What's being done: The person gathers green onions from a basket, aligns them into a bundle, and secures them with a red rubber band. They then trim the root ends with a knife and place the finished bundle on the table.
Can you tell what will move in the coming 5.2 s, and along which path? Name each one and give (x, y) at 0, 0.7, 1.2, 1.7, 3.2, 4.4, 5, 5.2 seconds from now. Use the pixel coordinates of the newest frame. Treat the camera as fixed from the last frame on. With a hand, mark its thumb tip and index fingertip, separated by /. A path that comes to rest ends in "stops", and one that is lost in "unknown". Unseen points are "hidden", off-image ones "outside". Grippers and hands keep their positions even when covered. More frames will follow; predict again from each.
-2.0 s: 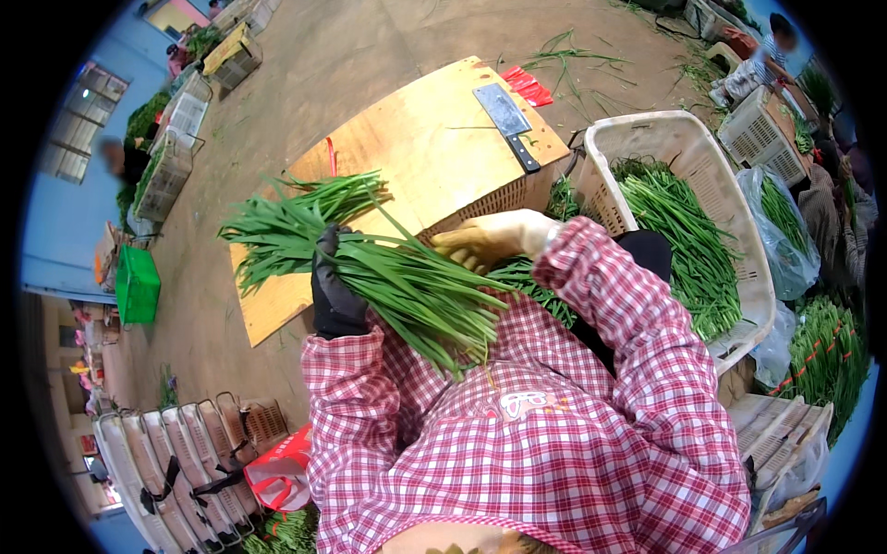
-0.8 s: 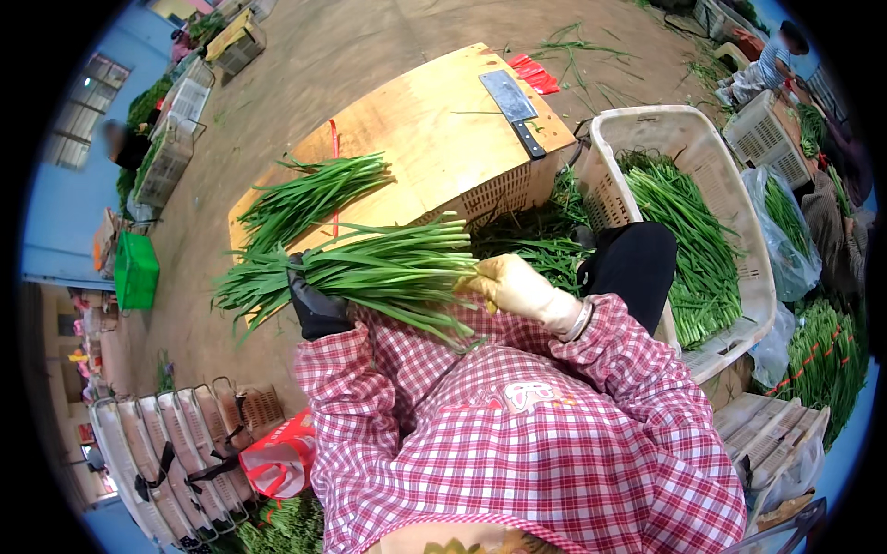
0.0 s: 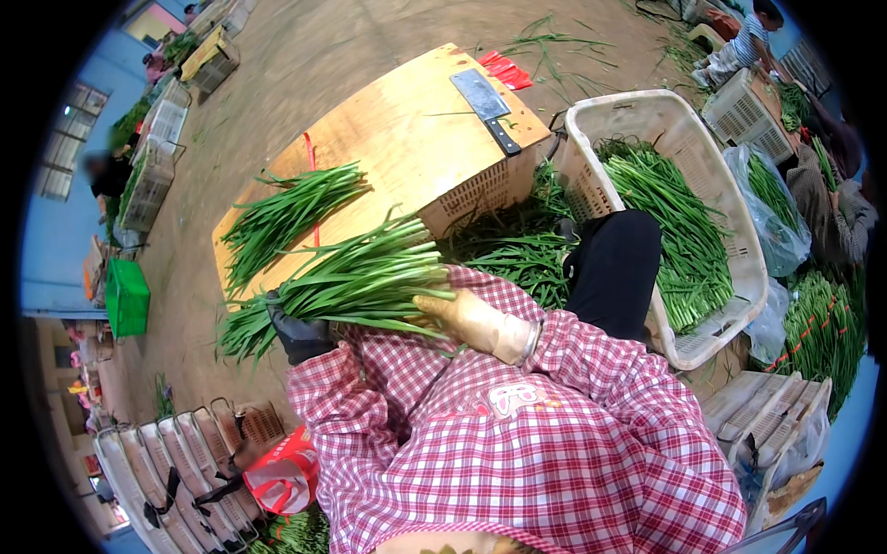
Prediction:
bunch of green onions: (340, 284) (342, 291) (340, 289) (346, 283) (358, 286) (362, 292) stops
left hand: (271, 293)/(283, 282) (273, 299)/(284, 283) (275, 298)/(288, 280) (282, 292)/(294, 276) (290, 301)/(302, 286) stops
right hand: (415, 305)/(408, 299) (524, 249)/(536, 208) (430, 268)/(428, 261) (535, 267)/(530, 234) (424, 263)/(419, 249) (428, 261)/(428, 258) (467, 233)/(465, 229) (434, 247)/(429, 243)

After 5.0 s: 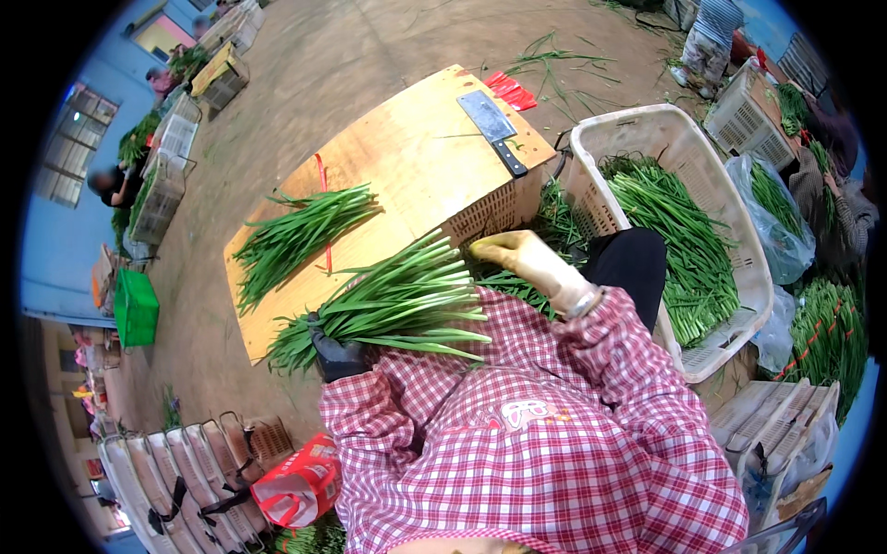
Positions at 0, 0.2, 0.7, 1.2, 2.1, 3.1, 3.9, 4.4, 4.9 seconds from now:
bunch of green onions: (377, 307) (378, 308) (380, 306) (382, 306) (377, 312) (383, 316) (380, 321) (373, 321) (375, 337)
right hand: (480, 252)/(477, 248) (448, 265)/(442, 262) (507, 229)/(509, 232) (453, 269)/(456, 276) (551, 246)/(555, 227) (481, 270)/(476, 270) (461, 300)/(444, 295) (567, 260)/(575, 259) (412, 272)/(392, 237)

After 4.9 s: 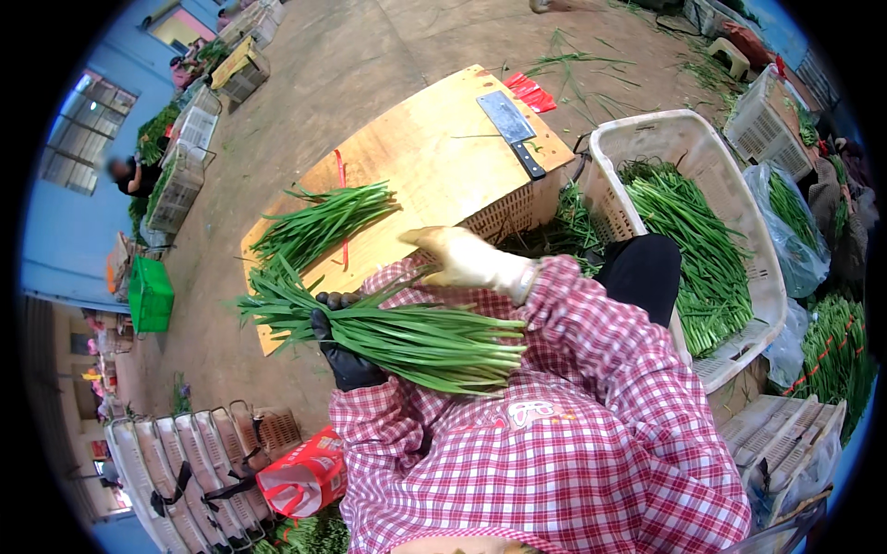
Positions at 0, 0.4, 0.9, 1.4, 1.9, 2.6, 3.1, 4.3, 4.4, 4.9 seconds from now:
bunch of green onions: (385, 337) (374, 333) (367, 322) (366, 320) (357, 316) (383, 250) (422, 241) (464, 178) stops
left hand: (314, 315)/(324, 300) (303, 321)/(310, 307) (299, 319)/(303, 307) (312, 318)/(316, 304) (312, 301)/(318, 288) (352, 206)/(369, 205) (393, 191)/(400, 191) (445, 226)/(449, 222) (463, 230)/(461, 228) (464, 246)/(460, 235)
right hand: (424, 274)/(405, 238) (465, 284)/(459, 282) (479, 305)/(475, 305) (496, 259)/(498, 246) (385, 285)/(381, 288) (467, 303)/(438, 306) (494, 317)/(447, 320) (481, 253)/(473, 251) (483, 244)/(475, 248) (462, 238)/(462, 250)

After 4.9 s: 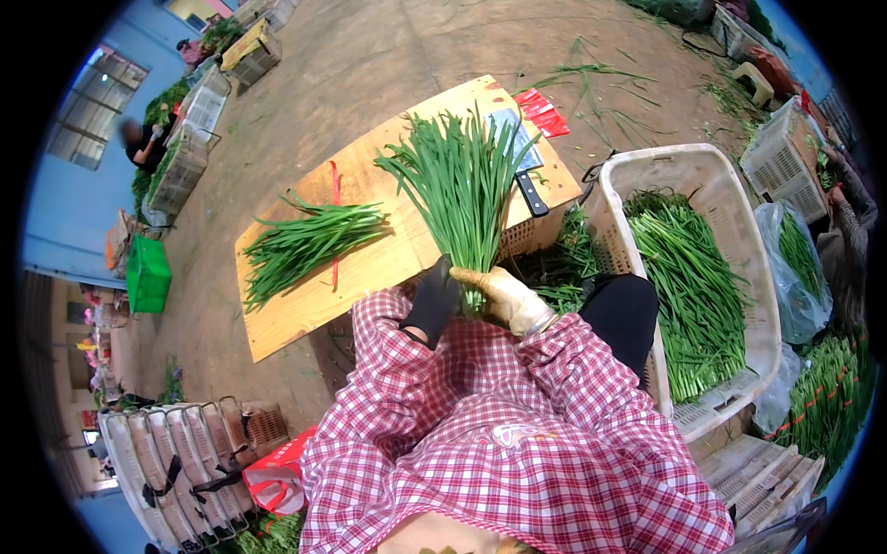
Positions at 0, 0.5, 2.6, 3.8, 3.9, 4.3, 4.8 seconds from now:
bunch of green onions: (463, 205) (460, 206) (428, 133) (375, 112) (321, 103) (292, 247) (287, 244)
left hand: (457, 276)/(454, 261) (429, 291)/(432, 276) (459, 194)/(463, 188) (337, 272)/(352, 261) (328, 279)/(342, 267) (323, 291)/(333, 278) (345, 248)/(334, 229)
right hand: (455, 271)/(455, 279) (468, 269)/(458, 272) (452, 218)/(449, 202) (395, 152)/(391, 144) (345, 149)/(349, 141) (364, 206)/(350, 191) (376, 226)/(350, 195)

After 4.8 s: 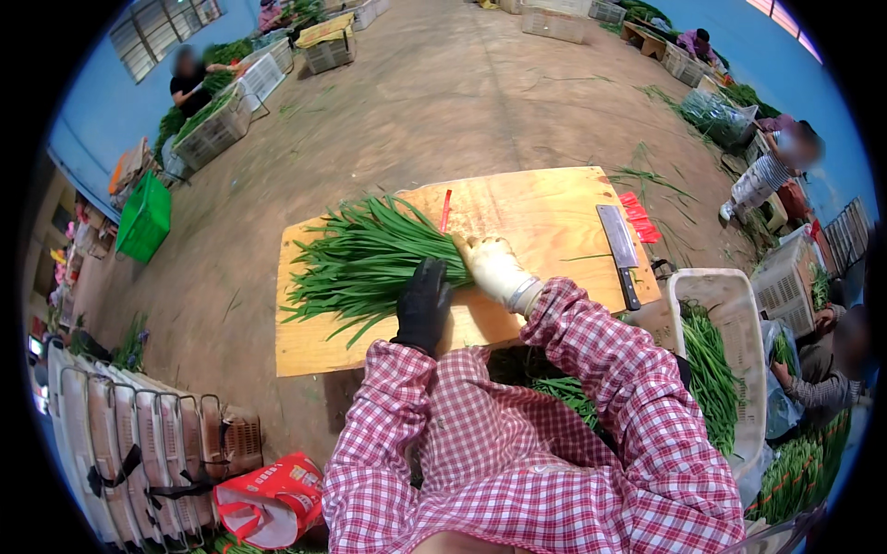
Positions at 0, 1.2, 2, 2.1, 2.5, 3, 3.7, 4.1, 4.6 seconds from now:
bunch of green onions: (381, 259) (394, 260) (417, 258) stops
left hand: (446, 286)/(441, 263) (432, 324)/(432, 313) (426, 340)/(425, 321) (436, 347)/(432, 328) (498, 378)/(503, 365) (514, 401)/(524, 389) (596, 378)/(606, 363) stops
right hand: (476, 274)/(459, 234) (477, 262)/(449, 221) (565, 412)/(574, 406) (552, 416)/(562, 412) (539, 425)/(546, 424) (555, 374)/(556, 356) (685, 355)/(693, 342) (676, 344)/(679, 337) (658, 350)/(678, 329)

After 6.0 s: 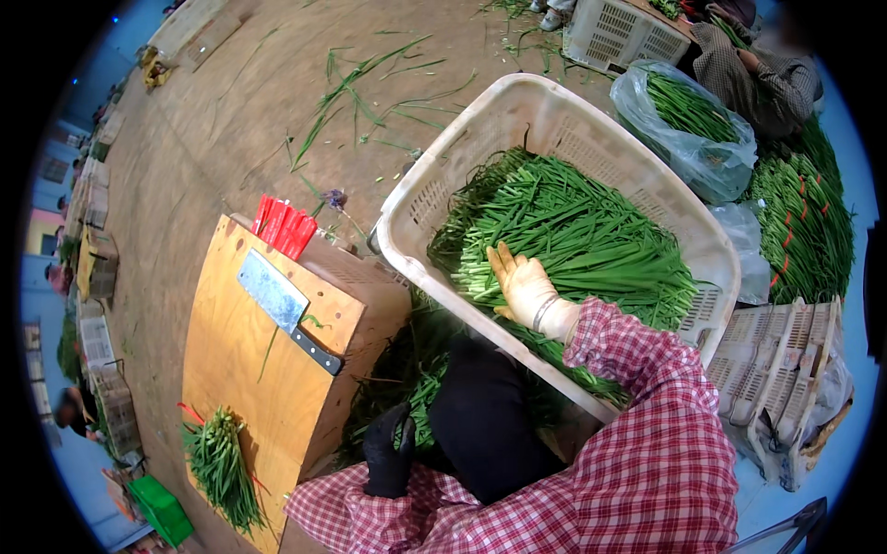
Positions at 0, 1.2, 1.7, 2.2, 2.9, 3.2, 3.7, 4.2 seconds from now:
bunch of green onions: hidden (537, 270) (549, 274) (553, 280) (687, 332) (509, 462) (312, 511) (263, 481)
left hand: (411, 424)/(406, 408) (476, 331)/(469, 307) (511, 296)/(502, 286) (504, 293)/(499, 284) (472, 344)/(480, 321) (466, 465)/(481, 420) (376, 511)/(381, 472) (318, 500)/(322, 460)
right hand: (502, 310)/(498, 246) (508, 262)/(513, 217) (520, 274)/(517, 228) (524, 274)/(524, 242) (667, 316)/(698, 259) (455, 528)/(410, 537) outside (244, 531)/(217, 456)

